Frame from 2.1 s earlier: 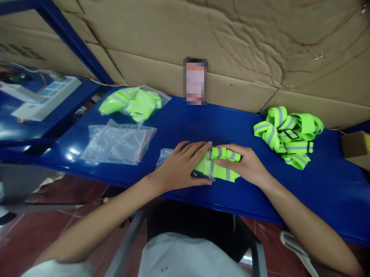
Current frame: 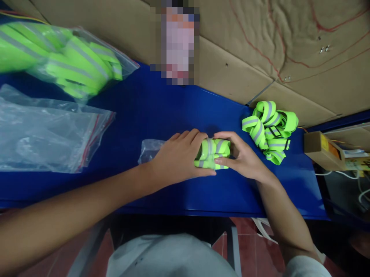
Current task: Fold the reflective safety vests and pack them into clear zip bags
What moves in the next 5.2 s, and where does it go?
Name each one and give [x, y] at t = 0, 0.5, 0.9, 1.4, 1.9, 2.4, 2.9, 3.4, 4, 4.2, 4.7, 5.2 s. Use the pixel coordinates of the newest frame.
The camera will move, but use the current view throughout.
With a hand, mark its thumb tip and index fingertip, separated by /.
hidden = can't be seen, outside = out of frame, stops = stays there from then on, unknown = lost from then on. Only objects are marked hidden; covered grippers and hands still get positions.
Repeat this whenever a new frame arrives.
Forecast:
folded neon reflective vest: [208, 154] [201, 150] [191, 152] [183, 160] [180, 180] [195, 163] [204, 160] [208, 169] [210, 177] [211, 181] [213, 186] [213, 192]
clear zip bag: [173, 155] [170, 152] [173, 156] [178, 159] [184, 176] [195, 157] [204, 154] [207, 163] [208, 172] [209, 177] [210, 180] [211, 188]
left hand: [212, 172]/[204, 141] [212, 168]/[201, 134] [216, 164]/[203, 125] [211, 150]/[198, 140] [213, 152]/[208, 147] [208, 125]/[208, 131] [208, 126]/[206, 128] [215, 137]/[210, 138] [216, 145]/[209, 148] [217, 149]/[209, 153] [217, 154]/[216, 157] [215, 165]/[218, 168]
right hand: [216, 161]/[218, 136] [216, 151]/[213, 140] [210, 153]/[209, 143] [207, 168]/[198, 141] [213, 169]/[204, 147] [224, 144]/[225, 148] [232, 141]/[237, 146] [226, 143]/[227, 147] [222, 152]/[223, 152] [221, 154]/[221, 154] [217, 154]/[218, 154] [213, 155]/[211, 153]

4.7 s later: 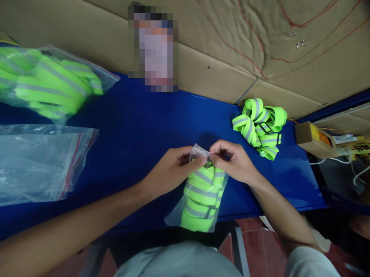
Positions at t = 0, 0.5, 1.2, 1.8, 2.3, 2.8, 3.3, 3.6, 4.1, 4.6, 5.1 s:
folded neon reflective vest: [204, 197] [207, 204] [210, 173] [81, 123] [90, 84] [110, 83] stops
clear zip bag: [201, 191] [205, 200] [210, 173] [88, 123] [90, 80] [110, 81] stops
stack of empty clear zip bags: [39, 163] [39, 163] [39, 163] [39, 163] [39, 163] [39, 163] [75, 170] [163, 162] [156, 160] [72, 180] [81, 172]
neon reflective vest with black buckle: [260, 130] [260, 130] [260, 130] [260, 130] [260, 130] [260, 130] [260, 130] [260, 130] [257, 129] [255, 132] [269, 129]
left hand: [208, 161]/[208, 163] [207, 172]/[211, 174] [210, 197]/[204, 151] [49, 143]/[11, 113] [89, 90]/[59, 58] [157, 138]/[159, 115] [130, 202]/[128, 191] [204, 186]/[201, 172] [202, 172]/[201, 161] [160, 173]/[153, 157] [218, 169]/[216, 168]
right hand: [209, 160]/[210, 160] [204, 162]/[203, 159] [220, 139]/[221, 139] [205, 150]/[197, 149] [201, 157]/[196, 158] [200, 158]/[196, 159] [198, 162]/[195, 163] [200, 157]/[197, 156] [256, 121]/[271, 111] [284, 115]/[282, 113] [281, 128]/[284, 120]

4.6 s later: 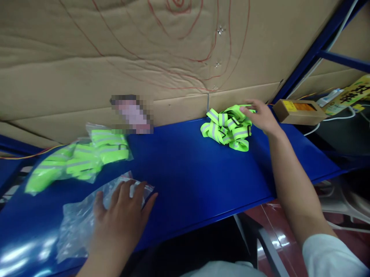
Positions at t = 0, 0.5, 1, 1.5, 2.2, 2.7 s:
neon reflective vest with black buckle: [230, 129] [233, 123] [200, 151] [178, 160] [198, 162] [202, 164]
left hand: [153, 192]/[147, 182] [200, 173]/[200, 173] [195, 171]/[203, 159] [159, 150]/[165, 144] [166, 150]/[167, 148] [189, 162]/[186, 163]
right hand: [241, 108]/[243, 105] [239, 119]/[239, 112] [211, 163]/[200, 148] [199, 168]/[196, 149] [240, 127]/[241, 136] unknown

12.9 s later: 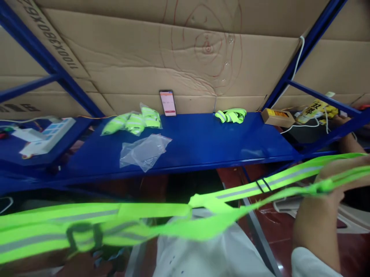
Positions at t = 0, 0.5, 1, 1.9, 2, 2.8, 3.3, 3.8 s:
neon reflective vest with black buckle: hidden hidden [207, 221] [195, 180] [191, 175] [197, 167] [203, 170] [191, 159]

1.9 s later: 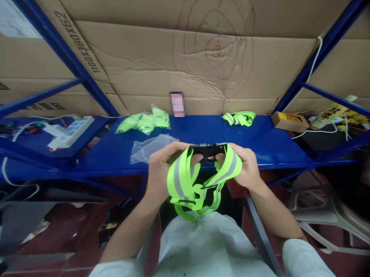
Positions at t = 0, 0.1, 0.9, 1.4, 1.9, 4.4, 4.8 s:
neon reflective vest with black buckle: [201, 181] [198, 175] [205, 168] [210, 171] [199, 160] [209, 150] [207, 137]
left hand: [203, 159]/[195, 152] [196, 153]/[188, 147] [192, 169]/[198, 134] [188, 181]/[194, 174] [187, 149]/[184, 147] [159, 139]/[153, 136] [174, 112]/[170, 111]
right hand: [215, 159]/[211, 153] [219, 153]/[213, 141] [209, 160]/[198, 140] [216, 167]/[203, 150] [230, 163]/[219, 160] [253, 138]/[256, 140] [233, 113]/[235, 114]

